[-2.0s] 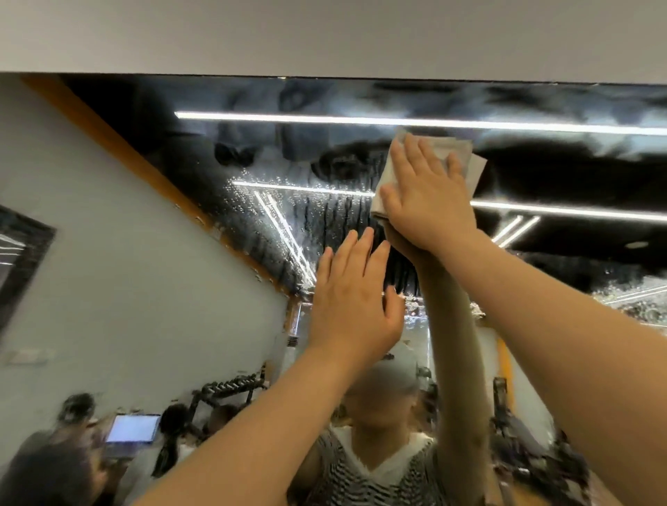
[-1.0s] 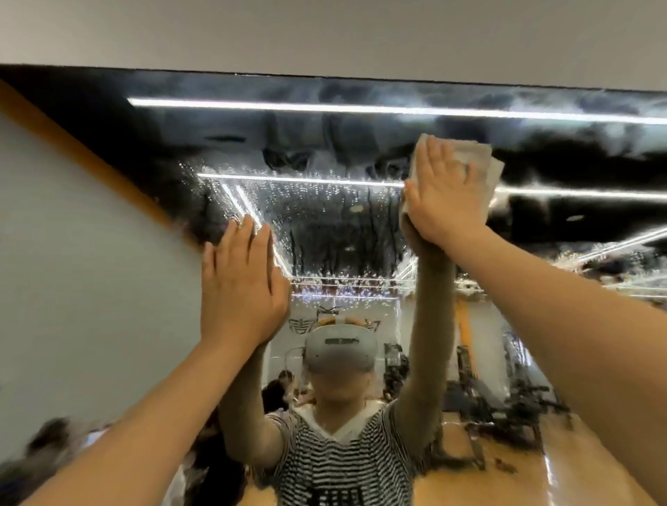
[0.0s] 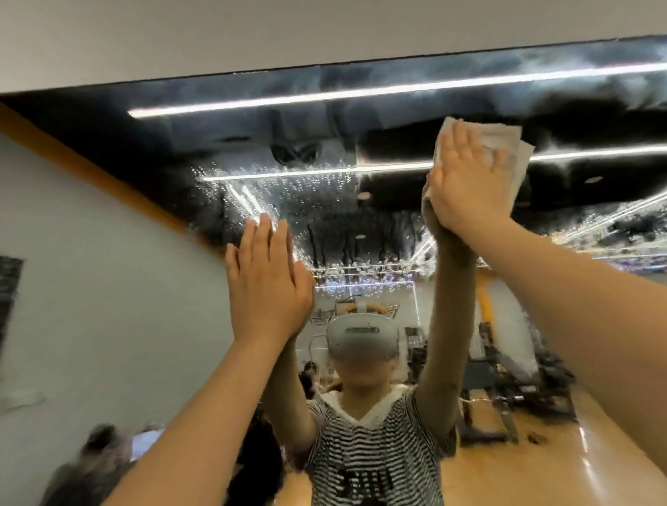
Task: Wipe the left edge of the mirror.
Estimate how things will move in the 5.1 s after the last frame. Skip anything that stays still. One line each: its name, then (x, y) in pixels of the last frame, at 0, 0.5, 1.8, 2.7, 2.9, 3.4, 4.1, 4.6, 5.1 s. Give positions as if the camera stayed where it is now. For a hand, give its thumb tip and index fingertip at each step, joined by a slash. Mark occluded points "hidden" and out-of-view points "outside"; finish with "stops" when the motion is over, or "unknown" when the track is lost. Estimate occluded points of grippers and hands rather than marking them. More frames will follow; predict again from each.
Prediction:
folded white cloth: (480, 165) (369, 179) (475, 167) (469, 166) (430, 169) (368, 181) (263, 182) (315, 171) (247, 174)
left hand: (296, 258)/(277, 217) (296, 260)/(279, 218) (299, 260)/(277, 223) (296, 263)/(280, 232) (279, 265)/(274, 225) (98, 271)/(102, 237) stops
right hand: (439, 164)/(452, 119) (312, 181)/(330, 138) (429, 180)/(434, 137) (422, 184)/(429, 139) (382, 181)/(397, 139) (328, 184)/(346, 145) (221, 192)/(230, 147) (282, 176)/(291, 139) (202, 175)/(219, 133)

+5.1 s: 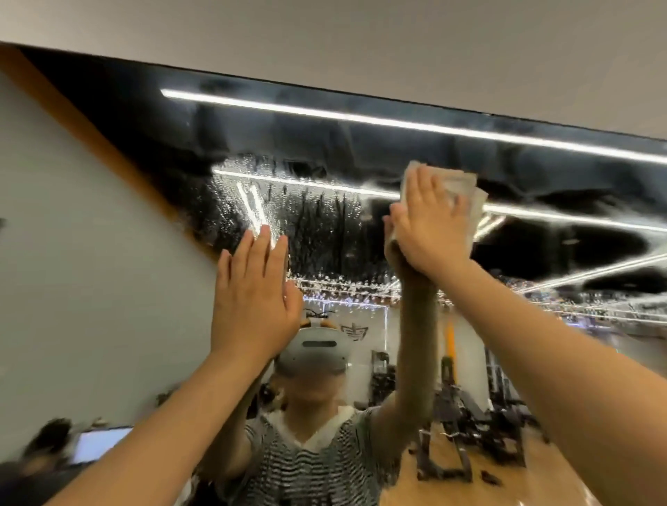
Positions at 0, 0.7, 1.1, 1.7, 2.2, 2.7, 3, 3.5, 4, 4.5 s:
folded white cloth: (442, 207) (531, 231) (373, 218) (407, 216) (379, 213) (382, 217) (379, 220) (364, 220) (275, 193) (302, 197)
left hand: (288, 280)/(276, 239) (290, 283)/(278, 241) (290, 281)/(279, 242) (289, 282)/(278, 240) (292, 279)/(278, 237) (293, 279)/(282, 238) (244, 281)/(245, 232) (83, 268)/(88, 227) (79, 266)/(91, 219) (72, 268)/(87, 219)
right hand: (396, 198)/(414, 161) (498, 223)/(512, 193) (333, 214)/(340, 173) (368, 214)/(380, 176) (336, 212)/(351, 169) (337, 213)/(355, 168) (333, 216)/(352, 171) (322, 213)/(344, 176) (233, 183)/(252, 143) (264, 191)/(288, 156)

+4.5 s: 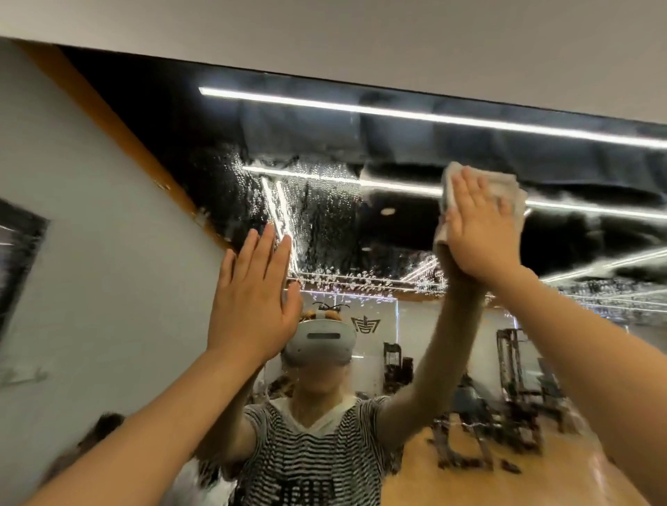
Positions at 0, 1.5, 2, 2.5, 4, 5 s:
folded white cloth: (482, 209) (472, 213) (367, 206) (367, 207) (360, 206) (341, 199)
left hand: (295, 281)/(284, 233) (295, 282)/(284, 233) (294, 280)/(284, 233) (293, 280)/(282, 234) (22, 242)/(26, 207) (20, 241)/(25, 204)
right hand: (448, 204)/(456, 169) (432, 203)/(451, 169) (325, 203)/(338, 165) (326, 203)/(338, 167) (320, 209)/(347, 179) (300, 192)/(330, 157)

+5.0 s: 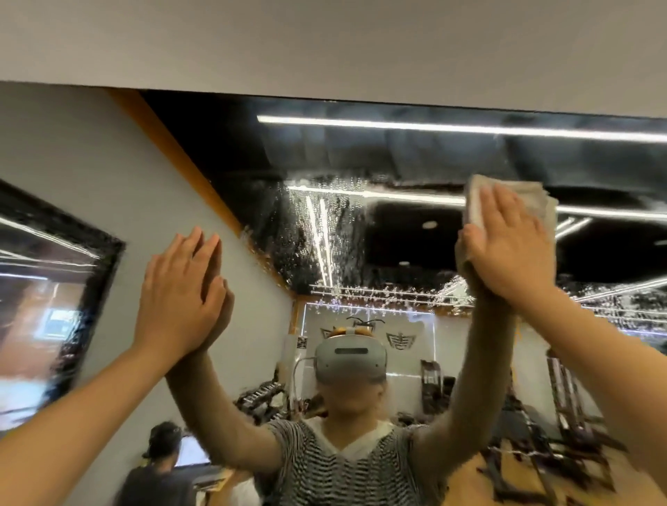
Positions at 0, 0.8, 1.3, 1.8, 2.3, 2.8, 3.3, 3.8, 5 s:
folded white cloth: (510, 225) (347, 211) (412, 210) (288, 211) (382, 212) (432, 212) (304, 206) (299, 212) (301, 214)
right hand: (471, 220)/(486, 184) (301, 212)/(318, 170) (366, 218)/(390, 173) (238, 215)/(260, 174) (346, 211)/(358, 172) (388, 205)/(416, 171) (256, 200)/(282, 162) (257, 207)/(280, 171) (254, 221)/(277, 186)

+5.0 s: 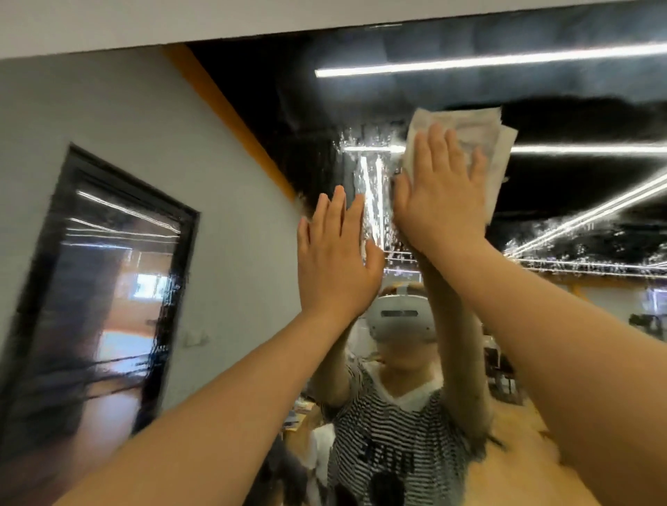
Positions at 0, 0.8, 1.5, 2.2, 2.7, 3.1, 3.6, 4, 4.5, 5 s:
folded white cloth: (456, 161) (443, 162) (346, 159) (356, 155) (236, 143) (331, 155) (273, 158) (221, 160) (223, 163) (212, 160)
left hand: (370, 236)/(357, 188) (161, 238)/(156, 210) (165, 237)/(157, 205) (162, 239)/(155, 204) (158, 239)/(156, 200) (164, 240)/(155, 203) (156, 239)/(150, 199) (161, 242)/(160, 205) (167, 243)/(166, 210) (70, 226)/(76, 188)
right hand: (400, 173)/(423, 130) (385, 162)/(427, 121) (309, 163)/(318, 121) (310, 147)/(339, 108) (195, 149)/(207, 107) (293, 159)/(313, 120) (228, 160)/(248, 118) (182, 171)/(197, 127) (176, 168)/(202, 130) (163, 165)/(196, 124)

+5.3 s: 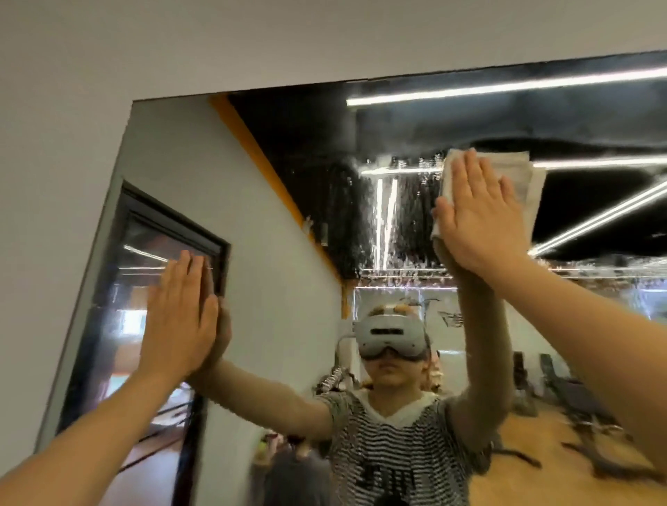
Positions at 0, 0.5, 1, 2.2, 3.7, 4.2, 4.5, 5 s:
folded white cloth: (490, 200) (328, 196) (430, 189) (377, 206) (373, 211) (302, 194) (196, 189) (123, 209)
left hand: (211, 293)/(193, 260) (210, 295)/(195, 255) (210, 294)/(195, 256) (207, 298)/(198, 259) (181, 284)/(184, 249) (99, 276)/(103, 236) (86, 277)/(90, 231) (73, 274)/(74, 237)
right hand: (442, 192)/(460, 152) (283, 195)/(300, 154) (390, 180)/(412, 144) (341, 202)/(355, 162) (331, 213)/(352, 173) (261, 187)/(287, 151) (155, 190)/(168, 151) (83, 223)/(86, 187)

